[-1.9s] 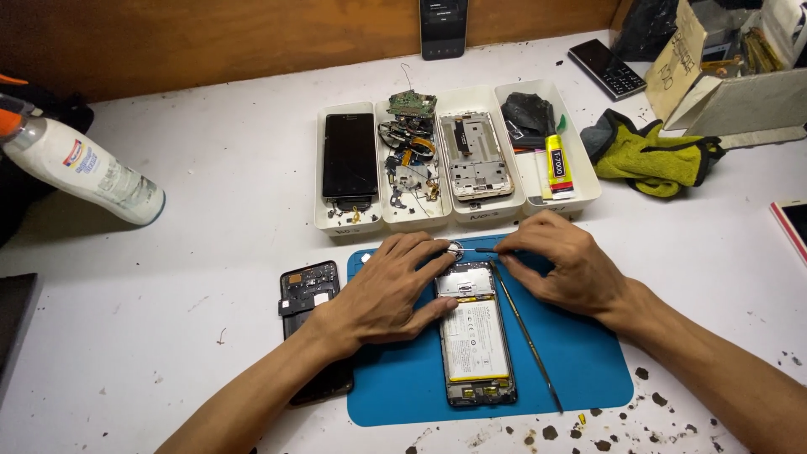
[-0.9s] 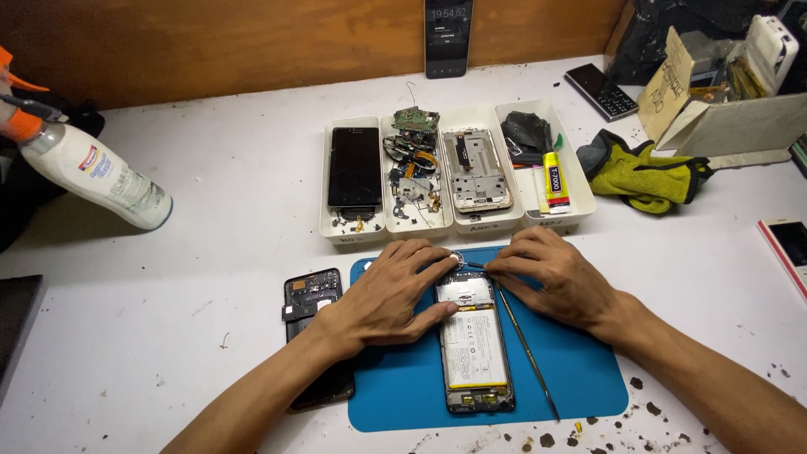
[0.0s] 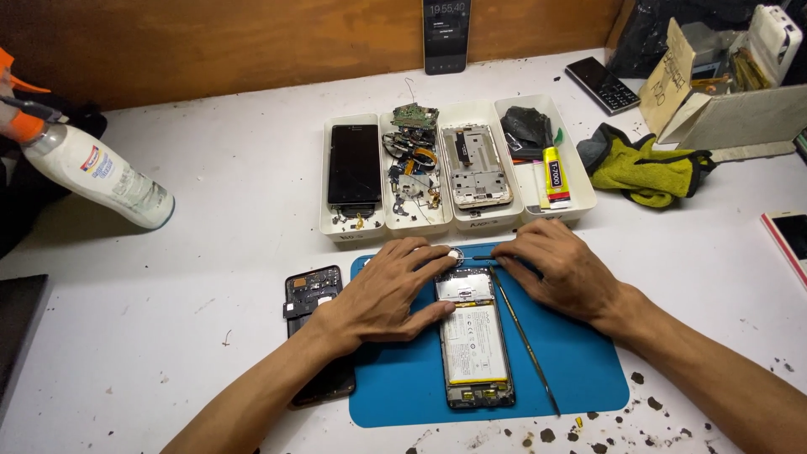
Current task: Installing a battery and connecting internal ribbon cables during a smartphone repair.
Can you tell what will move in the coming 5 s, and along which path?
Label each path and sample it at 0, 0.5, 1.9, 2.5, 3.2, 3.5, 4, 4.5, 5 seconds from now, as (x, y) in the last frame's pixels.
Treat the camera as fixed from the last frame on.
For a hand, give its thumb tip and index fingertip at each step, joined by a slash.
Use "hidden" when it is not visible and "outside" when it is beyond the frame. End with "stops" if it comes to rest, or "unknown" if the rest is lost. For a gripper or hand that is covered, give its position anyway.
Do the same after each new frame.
small dark precision screwdriver: (487, 257) (486, 258) (488, 258) (483, 260) (519, 243) (514, 246) (510, 248) stops
left hand: (451, 305)/(452, 264) (453, 304)/(454, 260) (453, 307)/(452, 263) (454, 306)/(456, 268) (459, 300)/(457, 265) (447, 292)/(451, 258) (446, 357)/(449, 327) stops
right hand: (504, 259)/(496, 252) (497, 264)/(491, 258) (502, 263)/(493, 257) (497, 263)/(488, 263) (525, 249)/(509, 241) (518, 247)/(502, 239) (512, 264)/(503, 243) stops

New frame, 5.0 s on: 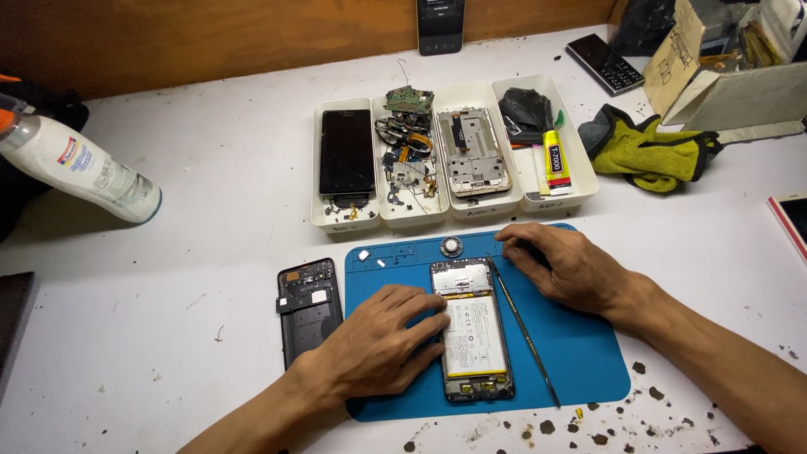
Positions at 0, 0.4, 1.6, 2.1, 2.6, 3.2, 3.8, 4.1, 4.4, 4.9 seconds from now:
small dark precision screwdriver: (508, 241) (525, 224) (517, 231) (525, 224) (522, 235) (529, 228) (518, 236) stops
left hand: (445, 350)/(449, 319) (444, 351)/(449, 317) (446, 348)/(448, 318) (445, 346)/(447, 316) (443, 340)/(452, 319) (410, 299)/(410, 299) (406, 292)/(394, 301) (407, 297)/(392, 308) (407, 300)/(392, 311) (409, 311)/(391, 319)
right hand: (509, 258)/(499, 237) (523, 236)/(517, 214) (512, 241)/(511, 222) (515, 233)/(516, 218) (511, 240)/(505, 231) (515, 231)/(512, 222) (507, 243)/(504, 230) (507, 245)/(504, 232) stops

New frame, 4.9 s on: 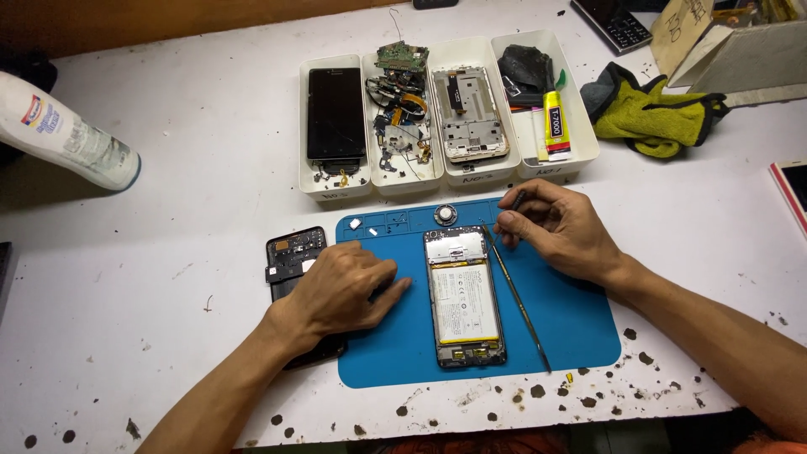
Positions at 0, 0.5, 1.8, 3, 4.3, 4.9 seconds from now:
small dark precision screwdriver: (514, 206) (513, 205) (512, 207) (508, 216) (490, 242) (486, 243)
right hand: (501, 216)/(498, 205) (501, 216)/(497, 204) (501, 218)/(497, 205) (498, 223)/(497, 211) (487, 249)/(472, 223) (496, 243)/(474, 226)

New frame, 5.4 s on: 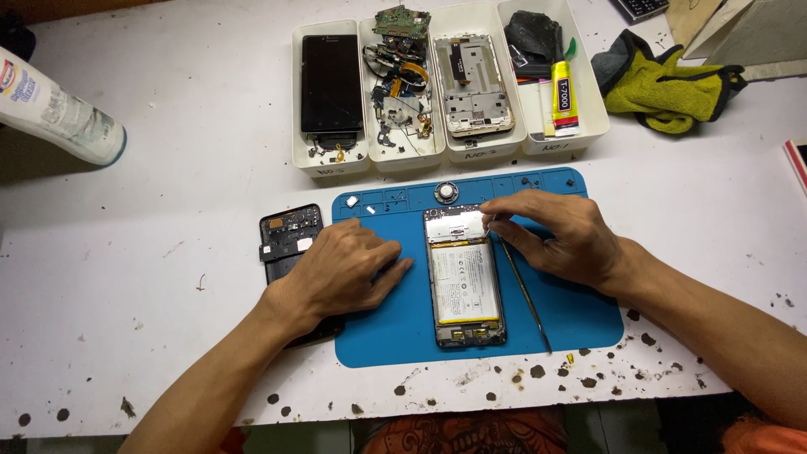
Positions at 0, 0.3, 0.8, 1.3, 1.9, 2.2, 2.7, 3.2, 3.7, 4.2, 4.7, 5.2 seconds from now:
small dark precision screwdriver: (492, 219) (493, 218) (490, 217) (491, 217) (493, 218) (495, 218) (494, 219) (496, 218) (498, 219) (508, 193) (491, 191) (502, 185)
left hand: (403, 260)/(383, 269) (404, 260)/(383, 270) (404, 260)/(384, 269) (404, 261)/(383, 269) (405, 260)/(384, 269) (405, 260)/(384, 270) (406, 258)/(384, 268) (405, 260)/(383, 268) (405, 259)/(385, 268) (422, 250)/(421, 228) (446, 240)/(443, 203) (448, 236)/(443, 203)
right hand: (495, 220)/(480, 205) (493, 220)/(483, 208) (498, 213)/(480, 207) (496, 217)/(484, 210) (502, 214)/(483, 208) (499, 214)/(486, 211) (501, 218)/(485, 210) (499, 218)/(486, 214) (497, 220)/(485, 215) (514, 192)/(512, 182) (505, 195)/(503, 187) (510, 184)/(508, 175)

